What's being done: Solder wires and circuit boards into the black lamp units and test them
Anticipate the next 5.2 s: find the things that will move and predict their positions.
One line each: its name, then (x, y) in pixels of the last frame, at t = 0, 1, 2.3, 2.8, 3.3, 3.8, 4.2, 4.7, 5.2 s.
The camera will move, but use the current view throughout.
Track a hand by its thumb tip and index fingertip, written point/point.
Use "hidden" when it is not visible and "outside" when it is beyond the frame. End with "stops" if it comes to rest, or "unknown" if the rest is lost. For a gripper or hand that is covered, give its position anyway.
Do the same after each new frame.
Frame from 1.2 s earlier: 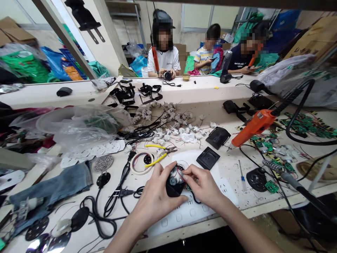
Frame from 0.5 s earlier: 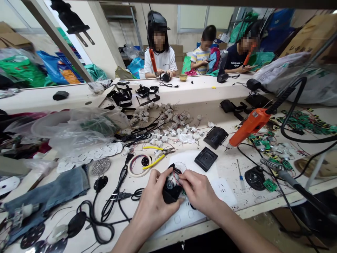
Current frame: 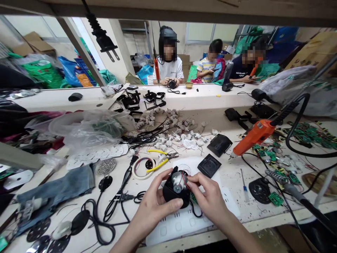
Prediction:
black lamp unit body: (176, 188) (174, 196) (168, 188) (167, 184) (165, 182) (170, 184) (171, 184) (170, 183) (173, 179)
small green circuit board: hidden hidden (188, 191) (185, 181) (183, 192) (171, 199) (171, 200) (170, 200) hidden
black lamp power cord: (196, 212) (193, 220) (193, 208) (194, 187) hidden hidden hidden hidden hidden
left hand: (182, 198)/(173, 171) (176, 178)/(176, 184) (165, 173)/(169, 173) (164, 171)/(167, 167) (163, 171)/(161, 165) (169, 174)/(165, 165) (171, 172)/(169, 166) (172, 171)/(169, 164) (179, 195)/(171, 165)
right hand: (191, 181)/(187, 185) (186, 191)/(178, 194) (203, 188)/(200, 190) (196, 188)/(191, 185) (194, 188)/(185, 189) (179, 192)/(176, 199) (179, 193)/(172, 198) (180, 196)/(173, 199) (184, 191)/(180, 193)

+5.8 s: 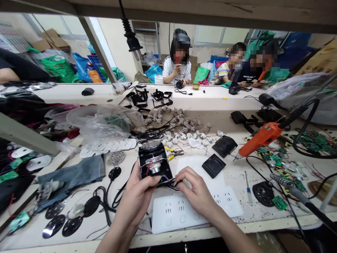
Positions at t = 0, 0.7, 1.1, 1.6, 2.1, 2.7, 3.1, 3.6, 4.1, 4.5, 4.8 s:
black lamp unit body: (155, 164) (144, 168) (145, 168) (150, 165) (152, 164) (149, 162) (152, 165) (153, 164) stops
black lamp power cord: (168, 185) (156, 191) (168, 201) (167, 212) (171, 217) (165, 223) (165, 227) (168, 227) (167, 228) (173, 230) (169, 232)
left hand: (160, 175)/(152, 153) (149, 178)/(138, 159) (151, 175)/(135, 157) (158, 173)/(138, 156) (160, 173)/(137, 155) (154, 172)/(145, 157) (157, 173)/(149, 158) (158, 175)/(147, 155) (161, 174)/(145, 154) (162, 176)/(145, 155) (162, 176)/(152, 156)
right hand: (179, 183)/(176, 185) (162, 171)/(162, 179) (168, 177)/(165, 183) (170, 174)/(170, 177) (167, 171)/(168, 175) (167, 177)/(162, 176) (167, 179)/(163, 175) (171, 180)/(166, 175) (169, 179)/(169, 177) (171, 181)/(169, 180) (171, 185)/(166, 184)

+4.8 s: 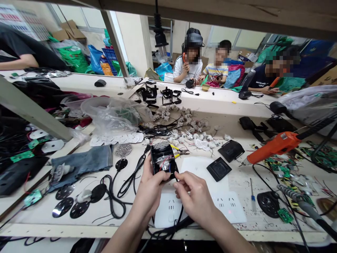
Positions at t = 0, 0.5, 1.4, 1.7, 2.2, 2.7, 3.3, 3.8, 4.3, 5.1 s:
black lamp unit body: (164, 160) (164, 163) (171, 173) (175, 176) (175, 174) (177, 178) (165, 174) (139, 182) (99, 193) (171, 172)
curved black lamp cover: (231, 150) (231, 150) (231, 150) (231, 150) (231, 150) (228, 150) (227, 149) (206, 147) (185, 166) (190, 167)
black lamp power cord: (174, 228) (174, 229) (181, 227) (183, 227) (183, 224) (183, 222) (171, 220) hidden hidden (173, 225)
left hand: (170, 173)/(160, 152) (174, 179)/(162, 156) (177, 199)/(174, 166) (179, 203)/(178, 169) (177, 197)/(175, 167) (181, 195)/(179, 172) (167, 192)/(168, 171) unknown
right hand: (178, 182)/(173, 181) (180, 181)/(173, 185) (176, 185)/(164, 184) (182, 191)/(172, 192) (185, 193)/(170, 182) (219, 150)/(224, 140) (221, 153)/(231, 143) (201, 155)/(208, 135) (185, 182)/(182, 157) (189, 185)/(185, 157)

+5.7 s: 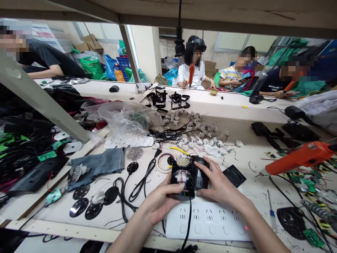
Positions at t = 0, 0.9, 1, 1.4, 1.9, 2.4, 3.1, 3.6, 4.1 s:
black lamp unit body: (182, 179) (187, 188) (188, 188) (190, 190) (190, 194) (192, 195) (194, 193) (194, 190) (196, 193)
curved black lamp cover: (201, 174) (219, 158) (224, 155) (210, 172) (197, 186) (200, 187) (200, 186) (199, 184) (200, 188)
black lamp power cord: (188, 232) (192, 234) (193, 234) (196, 237) (197, 246) outside outside outside (203, 251)
left hand: (188, 190)/(185, 168) (178, 174)/(192, 181) (179, 174)/(192, 181) (182, 175)/(198, 183) (181, 175)/(199, 183) (183, 175)/(201, 182) (183, 171)/(200, 178) (183, 169)/(200, 174) (210, 202)/(201, 175)
right hand: (201, 192)/(195, 163) (219, 172)/(219, 147) (223, 168)/(226, 144) (211, 190)/(212, 155) (199, 204)/(197, 167) (200, 205)/(197, 166) (200, 204)/(196, 167) (201, 207)/(196, 166) (201, 231)/(198, 175)

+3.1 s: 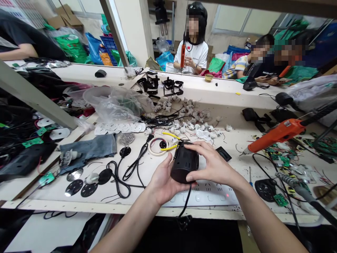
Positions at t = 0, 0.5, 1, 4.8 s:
black lamp unit body: (182, 170) (182, 167) (182, 169) (191, 211)
curved black lamp cover: (185, 162) (184, 161) (185, 163) (192, 207)
black lamp power cord: (184, 216) (184, 216) (185, 212) outside
left hand: (172, 153)/(188, 158) (172, 151)/(187, 154) (193, 174)/(189, 154) (197, 240)/(181, 172)
right hand: (186, 178)/(184, 147) (186, 181)/(184, 147) (185, 198)/(183, 154) (266, 243)/(259, 218)

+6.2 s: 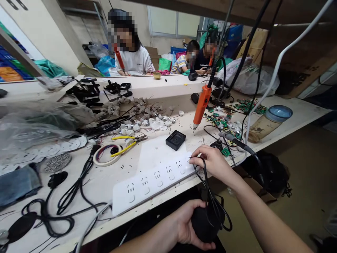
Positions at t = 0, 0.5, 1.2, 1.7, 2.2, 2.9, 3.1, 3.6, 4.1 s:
black lamp unit body: (206, 221) (207, 218) (208, 211) (205, 207) (203, 206) (204, 206) (204, 206) (201, 205) (201, 204)
curved black lamp cover: (207, 219) (208, 216) (209, 209) (206, 206) (204, 205) (205, 205) (205, 205) (202, 203) (202, 203)
black lamp power cord: (211, 193) (199, 180) (200, 177) (199, 177) (196, 179) stops
left hand: (205, 204)/(215, 222) (205, 199)/(213, 217) (204, 195)/(212, 206) (202, 195)/(208, 201) (199, 195)/(206, 202) (200, 195)/(207, 200) (200, 195)/(207, 200) (197, 194)/(203, 196) (196, 194)/(203, 197)

